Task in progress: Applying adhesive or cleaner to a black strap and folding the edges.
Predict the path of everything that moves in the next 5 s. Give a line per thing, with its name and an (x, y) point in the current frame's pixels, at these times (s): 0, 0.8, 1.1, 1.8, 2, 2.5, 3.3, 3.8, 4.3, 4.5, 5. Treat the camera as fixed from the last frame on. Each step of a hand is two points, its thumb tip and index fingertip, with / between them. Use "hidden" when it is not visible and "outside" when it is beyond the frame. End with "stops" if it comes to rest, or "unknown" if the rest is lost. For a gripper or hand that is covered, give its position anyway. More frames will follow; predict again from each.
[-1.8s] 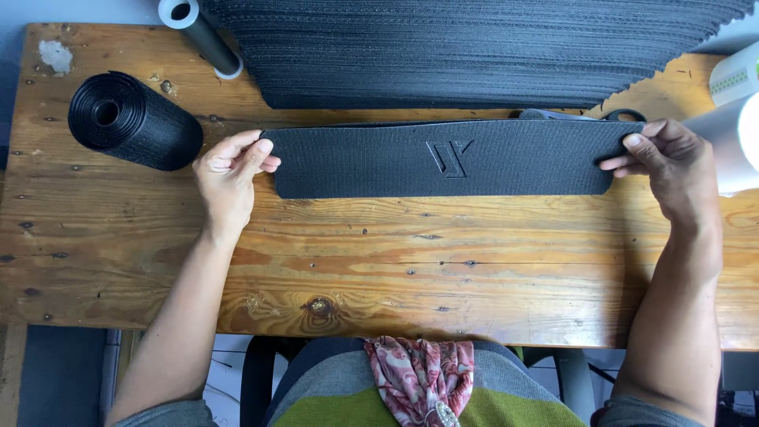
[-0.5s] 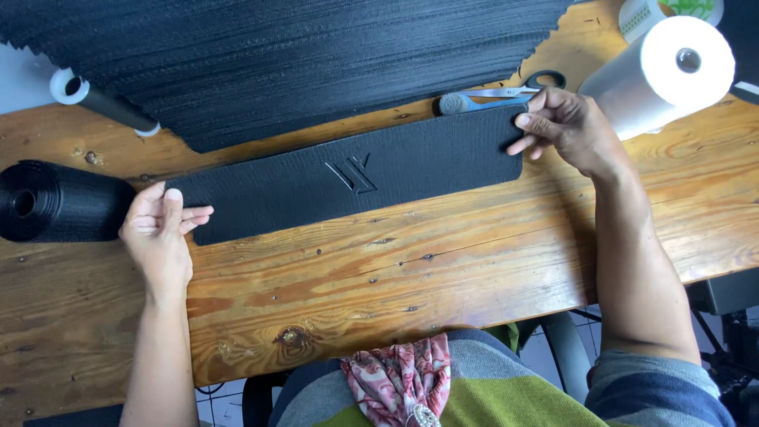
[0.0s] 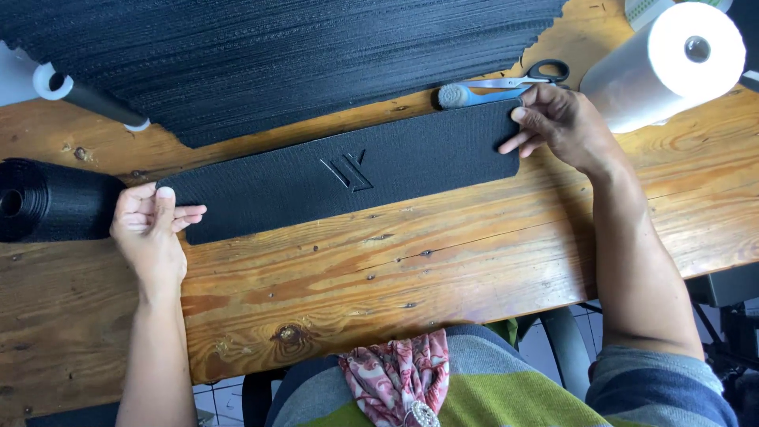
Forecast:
black strap with embossed logo: (346, 172) (345, 180) (339, 193) (350, 177) (366, 166) (377, 162) (382, 162) (382, 163) (371, 164) (367, 166) (374, 158)
left hand: (165, 189)/(158, 190) (157, 205)/(158, 209) (156, 218)/(150, 219) (165, 196)/(160, 196) (189, 189)/(181, 177) (197, 186)/(189, 183) (206, 189)/(196, 180) (202, 189)/(196, 179) (185, 185)/(181, 179) (185, 182)/(172, 169) (207, 200)/(193, 163)
right hand: (514, 111)/(523, 114) (511, 107)/(521, 113) (500, 119)/(511, 122) (513, 111)/(522, 111) (530, 98)/(538, 98) (539, 94)/(550, 90) (543, 92)/(548, 91) (542, 94)/(550, 94) (539, 104)/(541, 93) (533, 110)/(540, 115) (538, 100)/(541, 99)

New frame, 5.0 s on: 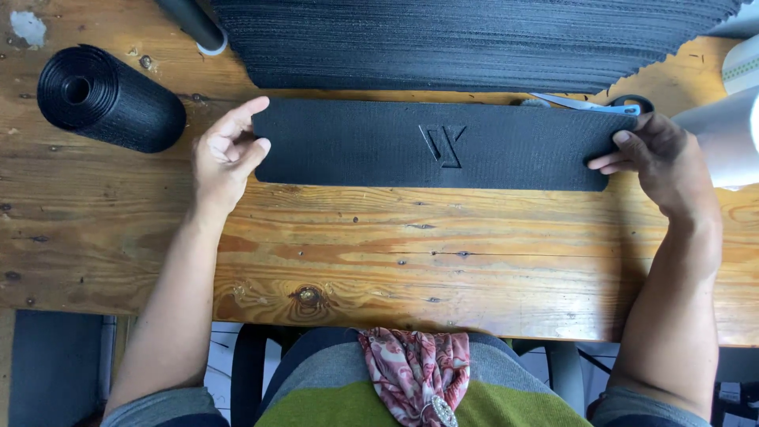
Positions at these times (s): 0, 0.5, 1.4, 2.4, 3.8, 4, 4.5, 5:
black strap with embossed logo: (441, 146) (448, 134) (426, 140) (420, 152) (417, 168) (406, 181) (404, 177) (408, 175)
left hand: (267, 142)/(264, 102) (272, 148)/(274, 116) (249, 128)/(249, 100) (240, 143)/(232, 111) (222, 165)/(211, 162) (222, 181)/(215, 173) (220, 175)/(207, 173) (222, 164)/(214, 166)
right hand: (618, 133)/(622, 133) (631, 120)/(643, 123) (605, 131)/(621, 131) (606, 135)/(620, 136) (618, 145)/(629, 151) (586, 155)/(597, 160) (585, 153)/(596, 159) (591, 147)/(586, 151)

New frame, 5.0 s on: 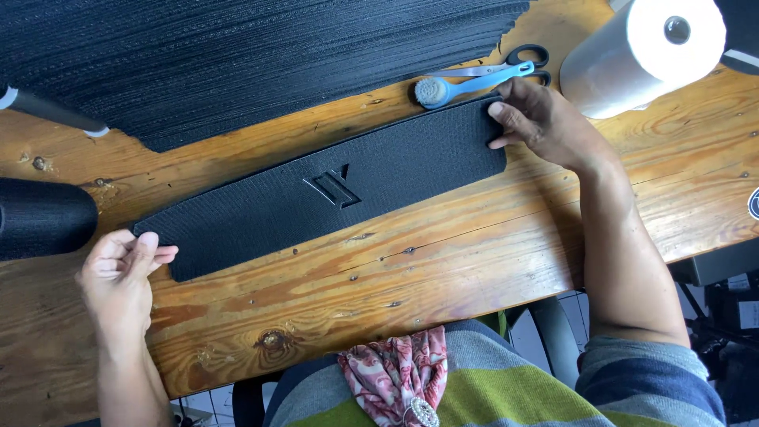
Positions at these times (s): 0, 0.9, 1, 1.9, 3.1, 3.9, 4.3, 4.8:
black strap with embossed logo: (331, 189) (336, 183) (338, 180) (362, 156) (364, 159) (318, 191) (310, 195) (354, 162)
left hand: (148, 235)/(141, 239) (149, 231)/(142, 232) (151, 225)/(140, 224) (178, 180)/(167, 177) (179, 185)/(170, 178) (134, 231)/(120, 236) (125, 234)/(112, 239) (169, 198)/(159, 201)
right hand: (491, 108)/(490, 113) (502, 97)/(512, 111) (509, 96)/(515, 107) (533, 82)/(536, 92) (531, 83)/(536, 95) (492, 111)/(503, 119) (483, 114)/(494, 119) (522, 82)/(530, 87)

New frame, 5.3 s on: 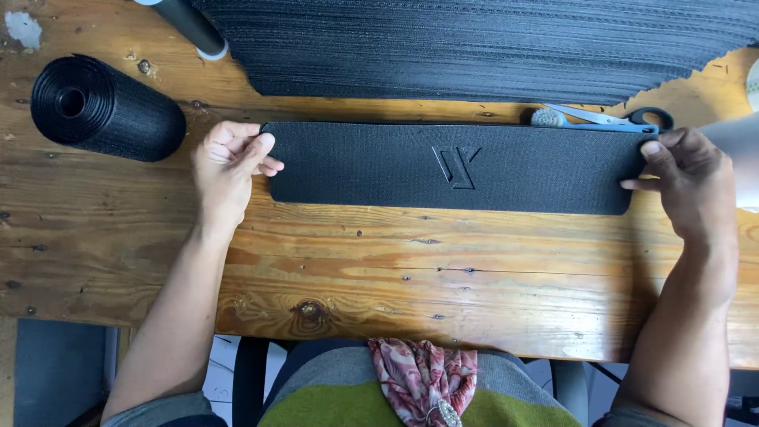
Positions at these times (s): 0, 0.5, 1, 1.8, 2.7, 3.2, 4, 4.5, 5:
black strap with embossed logo: (454, 167) (450, 169) (395, 202) (359, 223) (352, 224) (348, 221) (342, 218) stops
left hand: (266, 139)/(258, 133) (268, 144)/(259, 138) (213, 193)/(204, 176) (481, 174)/(468, 159) (476, 174)/(453, 174) (463, 168)/(435, 176) (434, 152)/(421, 162) (440, 159)/(420, 171) (441, 163)/(408, 175)
right hand: (649, 145)/(653, 153) (650, 145)/(654, 151) (584, 161)/(593, 175) (524, 172)/(525, 174) (516, 174)/(518, 186) (495, 200)/(513, 218) (499, 214)/(511, 225) (496, 201)/(502, 217) (492, 202)/(492, 212)

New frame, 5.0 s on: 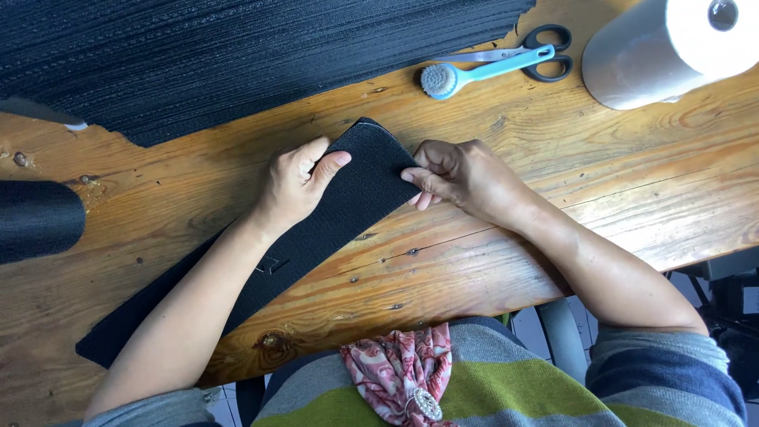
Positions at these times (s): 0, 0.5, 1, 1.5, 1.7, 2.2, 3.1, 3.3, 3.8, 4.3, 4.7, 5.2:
black strap with embossed logo: (257, 249) (253, 251) (253, 252) (249, 255) (248, 254) (248, 258) (247, 258) (246, 257) (241, 256) (243, 259) (240, 261) (253, 264)
left hand: (343, 155)/(319, 178) (345, 155)/(305, 181) (344, 156)/(302, 181) (347, 162)/(310, 185) (350, 159)/(313, 185) (366, 135)/(353, 158) (349, 135)/(339, 138) (350, 134)/(339, 140) (347, 130)/(334, 135) (354, 133)/(340, 142) (355, 134)/(340, 143) (378, 140)/(364, 146)
right hand: (407, 178)/(412, 187) (407, 178)/(414, 186) (407, 179)/(415, 187) (400, 174)/(416, 185) (399, 172)/(415, 183) (398, 172)/(413, 183) (411, 189)/(413, 196) (399, 185)/(408, 190) (399, 178)/(409, 180) (389, 162)/(399, 169) (384, 162)/(393, 162) (389, 143)/(402, 149)

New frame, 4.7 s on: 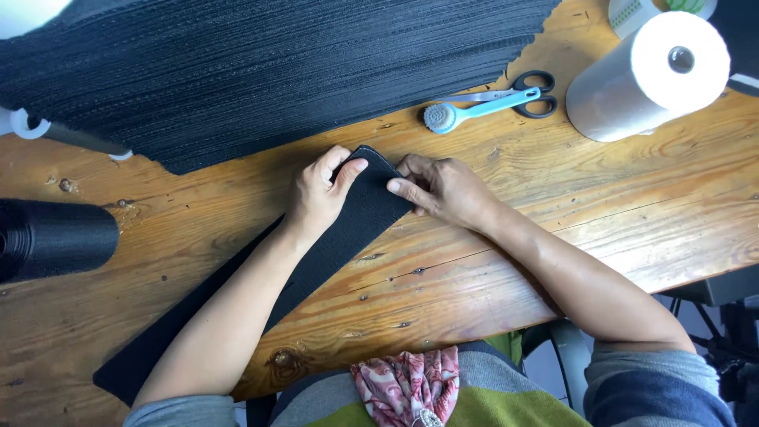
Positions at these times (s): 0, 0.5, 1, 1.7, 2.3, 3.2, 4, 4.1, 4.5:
left hand: (366, 162)/(351, 171) (387, 168)/(374, 173) (385, 165)/(371, 177) (383, 168)/(375, 173) (375, 168)/(363, 177) (380, 168)/(366, 176) (386, 177)/(366, 182) (387, 175)/(369, 182) (382, 168)/(373, 179)
right hand: (391, 187)/(400, 188) (395, 171)/(407, 177) (393, 168)/(406, 179) (410, 203)/(431, 209) (414, 215)/(439, 219) (417, 218)/(440, 219) (394, 174)/(397, 173) stops

